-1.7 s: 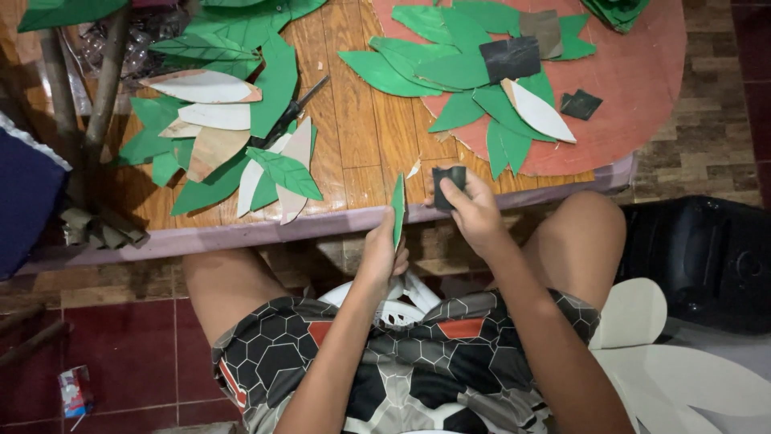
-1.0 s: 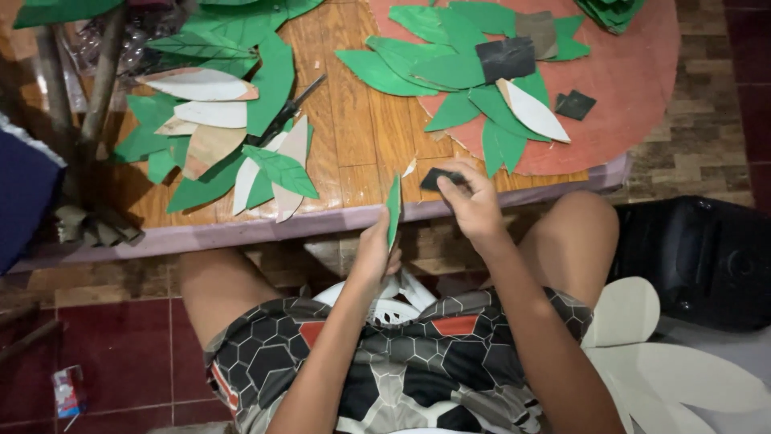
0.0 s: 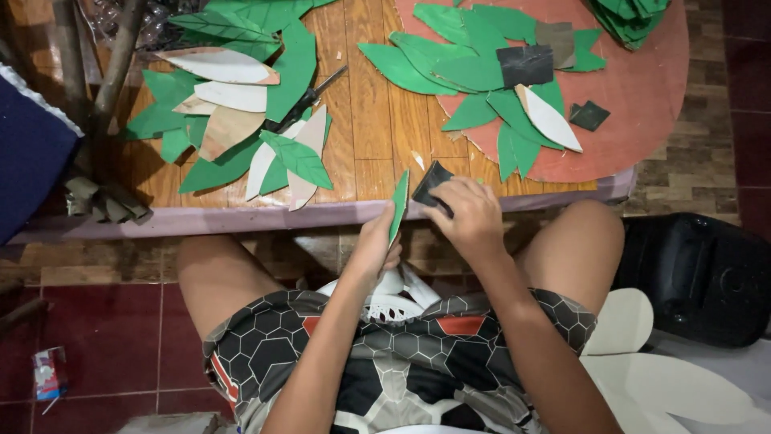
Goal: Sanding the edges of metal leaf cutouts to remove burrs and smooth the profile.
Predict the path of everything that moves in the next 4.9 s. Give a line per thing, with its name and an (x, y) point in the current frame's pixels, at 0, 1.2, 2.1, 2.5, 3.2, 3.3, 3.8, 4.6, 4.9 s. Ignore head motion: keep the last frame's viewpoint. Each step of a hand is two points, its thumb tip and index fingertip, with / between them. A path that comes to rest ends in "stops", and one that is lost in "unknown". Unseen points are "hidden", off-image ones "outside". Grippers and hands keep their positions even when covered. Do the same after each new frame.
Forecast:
left hand: (392, 199)/(396, 230) (393, 201)/(396, 231) (385, 208)/(386, 245) (388, 210)/(386, 248) (388, 212)/(392, 242) (388, 210)/(391, 240) (378, 207)/(387, 236) (393, 212)/(402, 243) (401, 211)/(404, 249)
right hand: (424, 209)/(431, 195) (435, 171)/(432, 165) (402, 227)/(427, 175) (411, 235)/(428, 183) (420, 226)/(424, 185) (425, 223)/(425, 184) (440, 222)/(429, 185) (430, 211)/(424, 187) (437, 202)/(431, 192)

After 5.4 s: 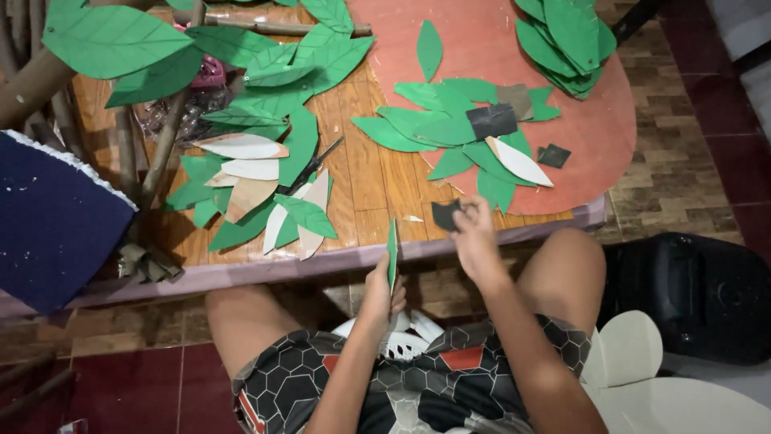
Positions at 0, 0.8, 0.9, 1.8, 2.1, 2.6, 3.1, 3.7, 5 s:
small black sandpaper piece: (446, 216) (450, 223) (449, 224) (428, 224) (423, 232) (425, 225) (400, 223) (409, 214) (415, 225)
left hand: (390, 248)/(391, 280) (393, 244)/(396, 274) (397, 244)/(398, 272) (396, 245)/(398, 269) (383, 242)/(402, 265) (376, 239)/(417, 253) (378, 243)/(414, 258) (384, 245)/(419, 257) (391, 250)/(394, 256)
right hand: (456, 216)/(464, 203) (445, 220)/(441, 219) (442, 218)/(437, 217) (429, 226)/(431, 225) (419, 239)/(424, 226) (412, 234)/(417, 219) (406, 228)/(398, 223) (415, 219)/(412, 217) (425, 225)/(410, 216)

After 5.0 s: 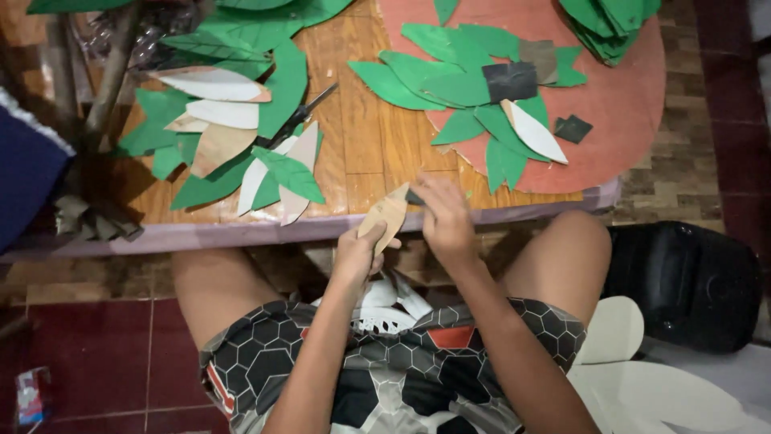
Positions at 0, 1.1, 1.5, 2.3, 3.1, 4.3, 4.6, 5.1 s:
green leaf cutout with tan back: (384, 217) (382, 216) (379, 209) (390, 202) (406, 206) (376, 199) (377, 200) (387, 195)
small black sandpaper piece: (414, 197) (408, 196) (397, 214) (444, 204) (438, 212) (453, 184) (454, 189) (449, 191)
left hand: (385, 222)/(387, 228) (378, 218)/(386, 227) (373, 209)/(391, 230) (384, 214)/(398, 234) (404, 218)/(403, 217) (357, 208)/(379, 240) (348, 208)/(387, 247) (368, 210)/(385, 234)
right hand: (426, 197)/(410, 186) (424, 206)/(404, 197) (417, 210)/(395, 203) (424, 199)/(425, 201) (413, 207)/(410, 210) (432, 177)/(441, 179) (436, 178)/(438, 195) (434, 195)/(456, 182)

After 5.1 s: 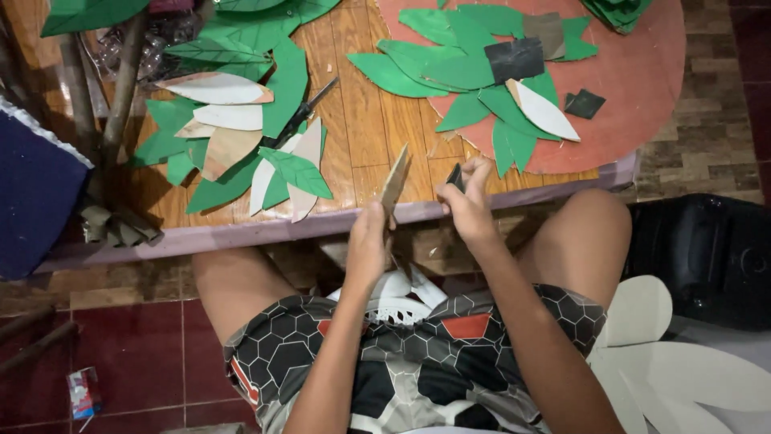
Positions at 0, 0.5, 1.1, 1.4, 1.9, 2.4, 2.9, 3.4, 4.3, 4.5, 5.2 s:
green leaf cutout with tan back: (393, 187) (387, 211) (398, 199) (400, 199) (395, 203) (402, 203) (403, 202) (399, 202) (398, 203) (394, 203) (407, 202)
small black sandpaper piece: (455, 178) (433, 190) (416, 190) (418, 189) (410, 203) (416, 200) (421, 184) (414, 196) (404, 182) (393, 209) (428, 188)
left hand: (374, 203)/(393, 225) (385, 206)/(392, 226) (388, 212)/(401, 237) (391, 212)/(405, 243) (385, 213)/(405, 243) (394, 212)/(407, 233) (395, 217)/(409, 236) (394, 212)/(406, 229) (398, 211)/(398, 231) (395, 210)/(394, 235) (398, 212)/(404, 226)
right hand: (440, 184)/(463, 169) (429, 184)/(429, 194) (411, 188)/(416, 196) (412, 186)/(417, 196) (399, 202)/(406, 210) (407, 196)/(411, 203) (416, 179)/(418, 183) (407, 193)/(407, 194) (405, 178)/(405, 183) (390, 205)/(394, 207) (416, 186)/(413, 183)

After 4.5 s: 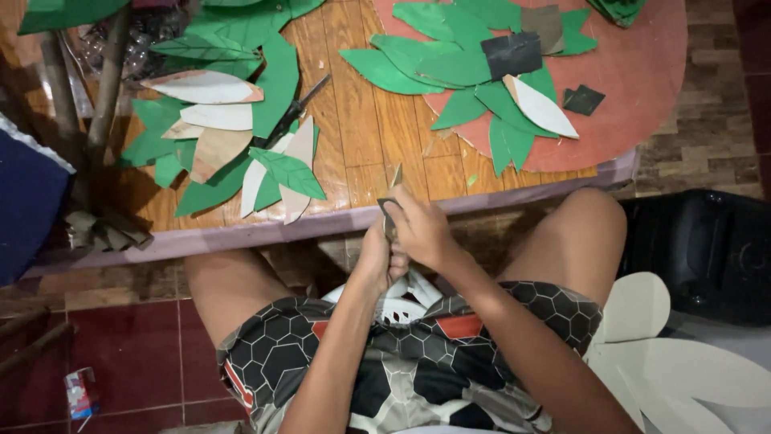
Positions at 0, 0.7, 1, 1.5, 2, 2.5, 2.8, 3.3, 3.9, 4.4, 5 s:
green leaf cutout with tan back: (390, 203) (404, 202) (406, 204) (396, 197) (394, 194) (390, 204) (387, 202) (385, 202) (389, 207) (385, 220) (388, 220)
small black sandpaper piece: (389, 210) (425, 188) (424, 202) (406, 210) (403, 213) (407, 202) (396, 205) (395, 202) (392, 200) (394, 208) (401, 204)
right hand: (386, 205)/(390, 208) (412, 186)/(410, 183) (414, 199)/(415, 202) (397, 211)/(394, 210) (395, 213)/(396, 212) (401, 194)/(401, 194) (398, 198)/(392, 195) (382, 252)/(388, 233) (397, 203)/(391, 197) (390, 210)/(396, 207) (395, 209)/(397, 196)

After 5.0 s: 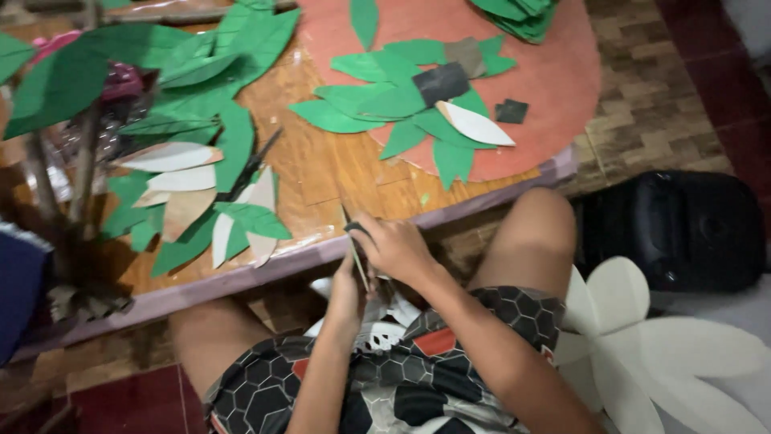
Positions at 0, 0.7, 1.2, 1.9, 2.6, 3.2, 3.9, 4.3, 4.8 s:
green leaf cutout with tan back: (355, 247) (353, 229) (356, 227) (358, 219) (362, 223) (375, 229) (377, 229) (386, 224) (362, 217)
small black sandpaper piece: (357, 229) (368, 224) hidden hidden hidden (388, 197) (410, 194) (415, 188) (399, 231)
left hand: (353, 248)/(370, 261) (348, 235)/(362, 239) (354, 233)/(364, 248) (351, 228)/(363, 236) (359, 229)/(370, 243) (372, 230)/(380, 255) (352, 226)/(381, 257) (373, 231)/(390, 237) (351, 233)/(354, 217)
right hand: (352, 234)/(353, 222) (369, 226)/(365, 219) (363, 247)/(359, 244) (358, 281)/(350, 248) (358, 279)/(361, 262) (380, 194)/(379, 192) (411, 185)/(406, 185) (415, 182)/(409, 178) (388, 235)/(396, 231)

